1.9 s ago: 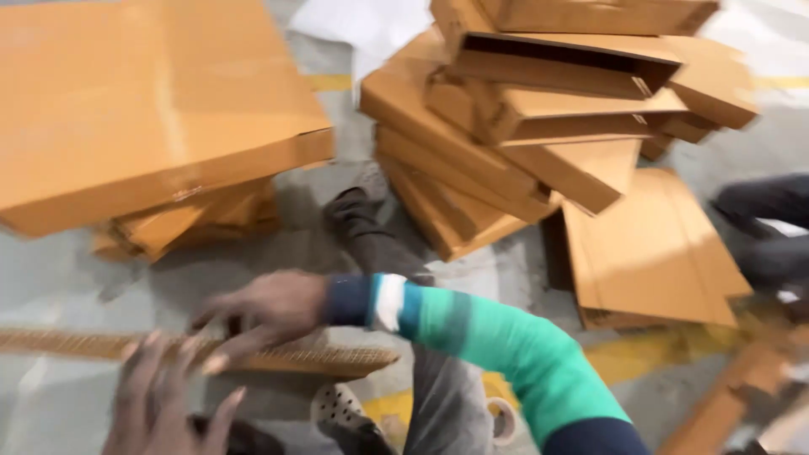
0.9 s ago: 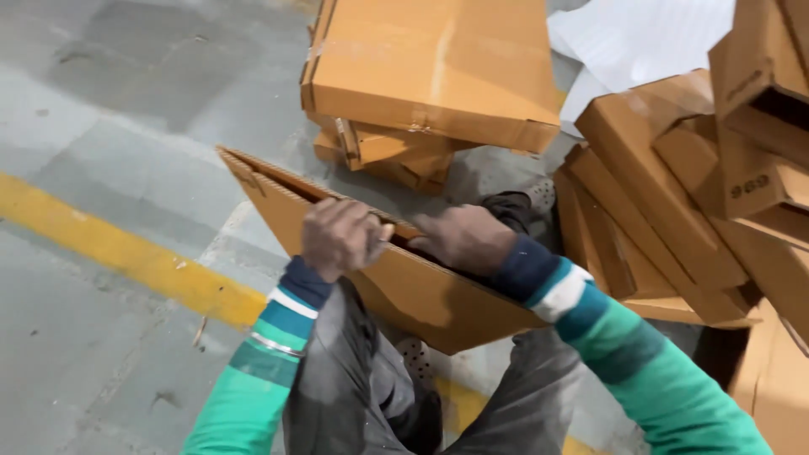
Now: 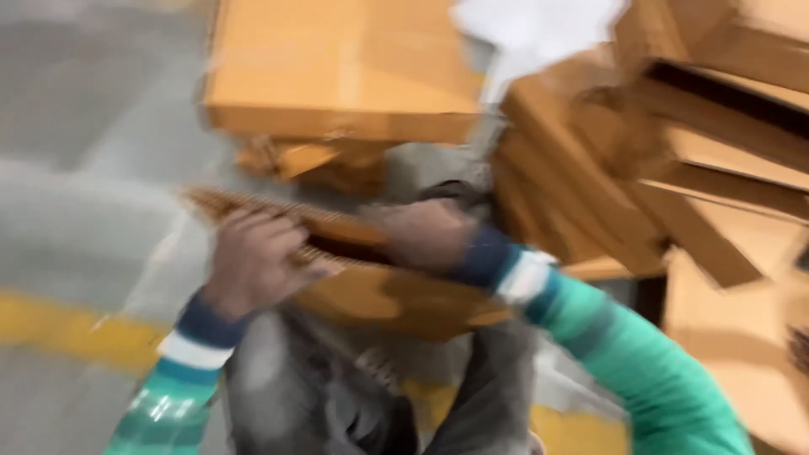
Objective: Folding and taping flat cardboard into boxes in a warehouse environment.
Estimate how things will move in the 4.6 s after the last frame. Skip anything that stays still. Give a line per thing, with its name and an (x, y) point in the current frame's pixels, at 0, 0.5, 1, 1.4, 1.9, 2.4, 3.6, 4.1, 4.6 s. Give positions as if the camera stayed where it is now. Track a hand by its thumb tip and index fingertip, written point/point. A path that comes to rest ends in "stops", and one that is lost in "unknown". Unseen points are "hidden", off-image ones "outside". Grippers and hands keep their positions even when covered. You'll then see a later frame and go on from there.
brown cardboard box: (354, 263) (392, 292) (348, 292) (393, 286) (380, 279) (378, 296) (344, 288) (347, 281) (333, 282)
right hand: (394, 242)/(374, 215) (327, 263)/(317, 239) (408, 232)/(371, 217) (405, 251)/(412, 231) (504, 221)/(486, 193) (533, 348)/(524, 304) (482, 304)/(538, 256) (494, 304)/(526, 264) (486, 297)/(518, 262)

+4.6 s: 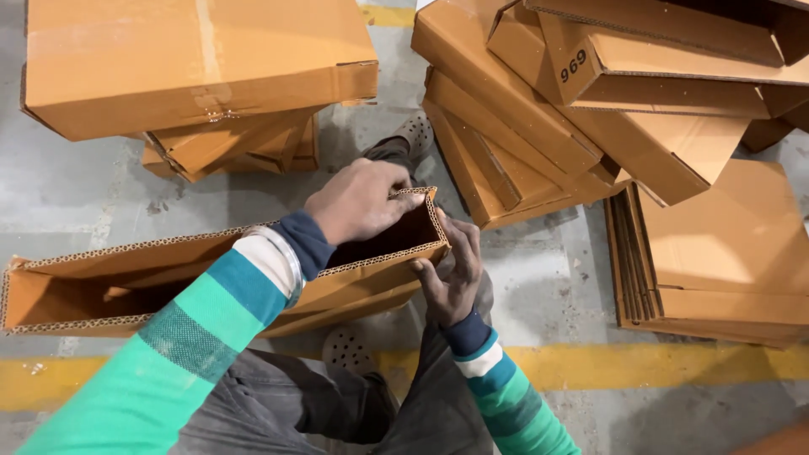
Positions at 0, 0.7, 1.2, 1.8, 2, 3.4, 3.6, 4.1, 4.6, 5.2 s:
brown cardboard box: (227, 278) (294, 272) (220, 270) (249, 266) (269, 262) (279, 268) (283, 260) (235, 262) (268, 256) (238, 251)
left hand: (419, 199)/(402, 193) (398, 249)/(421, 122) (390, 265)/(396, 242) (321, 253)/(281, 227) (137, 251)/(35, 240) (129, 287)/(105, 262) (138, 280)/(103, 292) (171, 296)/(132, 306) (210, 249)/(143, 275) (232, 288)/(207, 243)
right hand: (409, 257)/(440, 212) (419, 261)/(428, 209) (425, 221)/(426, 221) (419, 225)/(423, 220) (414, 226)/(430, 231) (144, 230)/(153, 211) (147, 232)/(152, 211) (270, 281)/(283, 263) (278, 246)/(301, 247) (263, 281)/(257, 209)

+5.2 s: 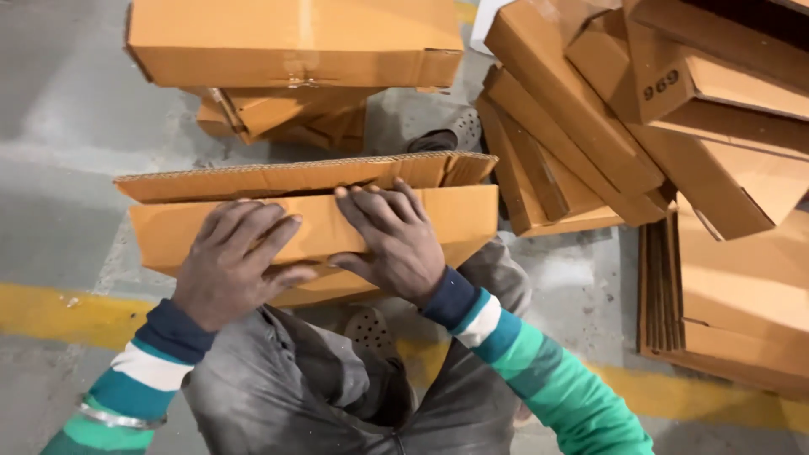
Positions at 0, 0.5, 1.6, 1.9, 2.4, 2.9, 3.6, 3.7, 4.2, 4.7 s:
brown cardboard box: (316, 230) (318, 239) (321, 241) (318, 239) (320, 239) (292, 249) (298, 238) (296, 239) (299, 237) (291, 223)
left hand: (304, 266)/(290, 218) (317, 284)/(301, 224) (355, 277)/(334, 197) (327, 285)/(329, 196) (324, 272)/(318, 198) (348, 277)/(334, 193) (436, 245)/(429, 185) (436, 245)/(430, 184) (439, 255)/(430, 178) (402, 247)/(417, 174)
right hand: (332, 263)/(341, 191) (370, 277)/(378, 215) (375, 288)/(383, 248) (389, 269)/(386, 186) (395, 264)/(391, 181) (399, 272)/(410, 197) (492, 152)/(422, 184) (489, 153)/(424, 188) (450, 175)/(431, 180) (438, 231)/(421, 179)

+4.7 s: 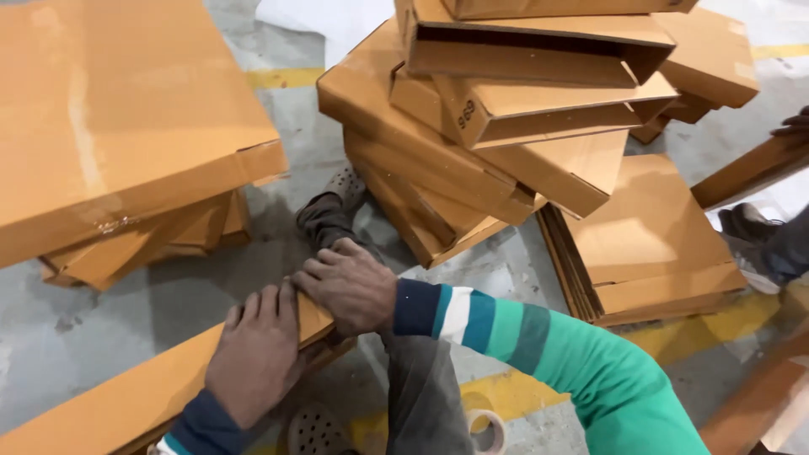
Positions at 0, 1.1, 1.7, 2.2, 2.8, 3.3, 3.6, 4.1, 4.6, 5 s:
brown cardboard box: (158, 385) (185, 385) (206, 365) (203, 362) (194, 363) (247, 331) (260, 323) (206, 359) (168, 379) (190, 373)
roll of clear packing tape: (483, 432) (483, 432) (483, 432) (483, 432) (483, 432) (483, 432) (497, 393) (438, 284) (214, 223) (188, 252)
left hand: (299, 353)/(288, 277) (283, 370)/(245, 298) (128, 452)/(48, 390) (90, 432)/(41, 395) (294, 203)/(284, 200) (267, 206)/(261, 202) (283, 210)/(273, 200) (295, 224)/(287, 211) (229, 186)/(277, 169) (266, 179)/(273, 184)
right hand: (332, 320)/(297, 277) (245, 304)/(234, 268) (259, 381)/(233, 295) (256, 381)/(230, 295) (261, 381)/(233, 290) (481, 341)/(485, 337) (492, 412)/(490, 386) (451, 329)/(451, 298) (287, 245)/(283, 203) (286, 245)/(279, 227)

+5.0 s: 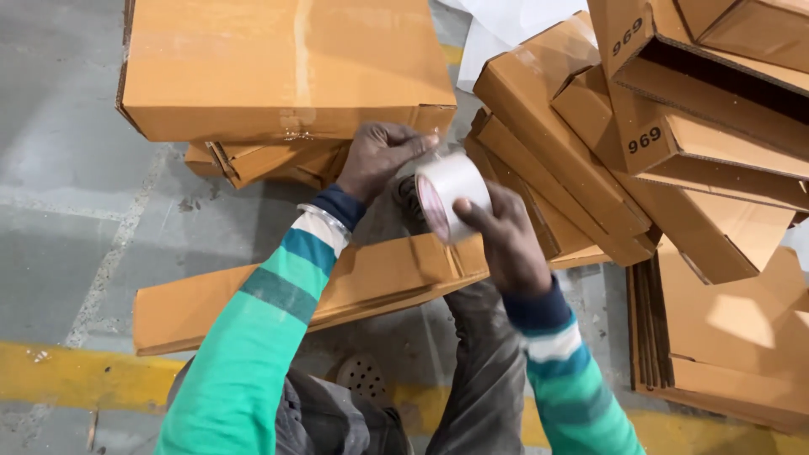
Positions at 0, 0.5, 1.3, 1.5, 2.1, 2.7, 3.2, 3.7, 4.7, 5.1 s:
brown cardboard box: (310, 294) (317, 289) (314, 283) (315, 282) (319, 282) (319, 284) (315, 287) (318, 279) (291, 266) (280, 277)
roll of clear packing tape: (453, 197) (470, 321) (460, 317) (457, 315) (458, 318) (461, 320) (447, 322) (443, 316) (472, 324) (485, 328)
left hand: (431, 142)/(433, 149) (433, 192)/(427, 197) (434, 215)/(416, 215) (434, 220)/(407, 231) (448, 221)/(421, 231) (464, 219)/(417, 245) (402, 297)/(419, 218) (406, 282)/(408, 203) (438, 286)/(432, 283) (427, 290)/(423, 292)
right hand: (458, 213)/(445, 193) (485, 335)/(462, 312) (467, 334)/(451, 323) (463, 335)/(450, 324) (463, 338)/(453, 321) (462, 336)/(474, 288) (448, 313)/(441, 307) (439, 312)/(436, 314) (415, 295)/(419, 284) (462, 334)/(467, 322)

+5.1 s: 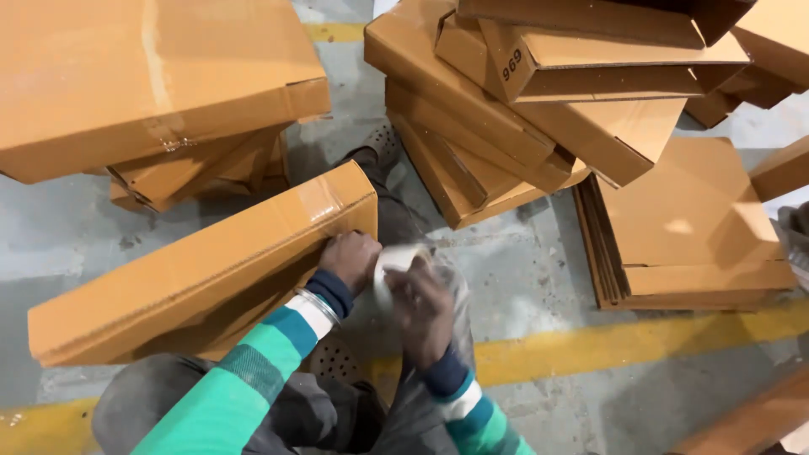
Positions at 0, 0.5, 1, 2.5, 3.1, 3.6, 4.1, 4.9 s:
brown cardboard box: (215, 278) (203, 292) (218, 274) (253, 235) (290, 223) (261, 239) stops
roll of clear packing tape: (399, 274) (347, 154) (414, 165) (406, 280) (369, 279) (274, 324) (280, 300) (285, 303)
left hand: (370, 256)/(368, 259) (373, 262)/(371, 260) (350, 210)/(334, 182) (252, 255)/(200, 181) (317, 249)/(255, 187) (172, 269)/(184, 268) (197, 256)/(212, 270) (210, 284)/(223, 250)
right hand: (389, 287)/(389, 274) (309, 186)/(311, 180) (408, 190)/(409, 175) (409, 273)/(409, 255) (377, 288)/(371, 251) (273, 340)/(257, 240) (273, 290)/(265, 266) (281, 294)/(273, 277)

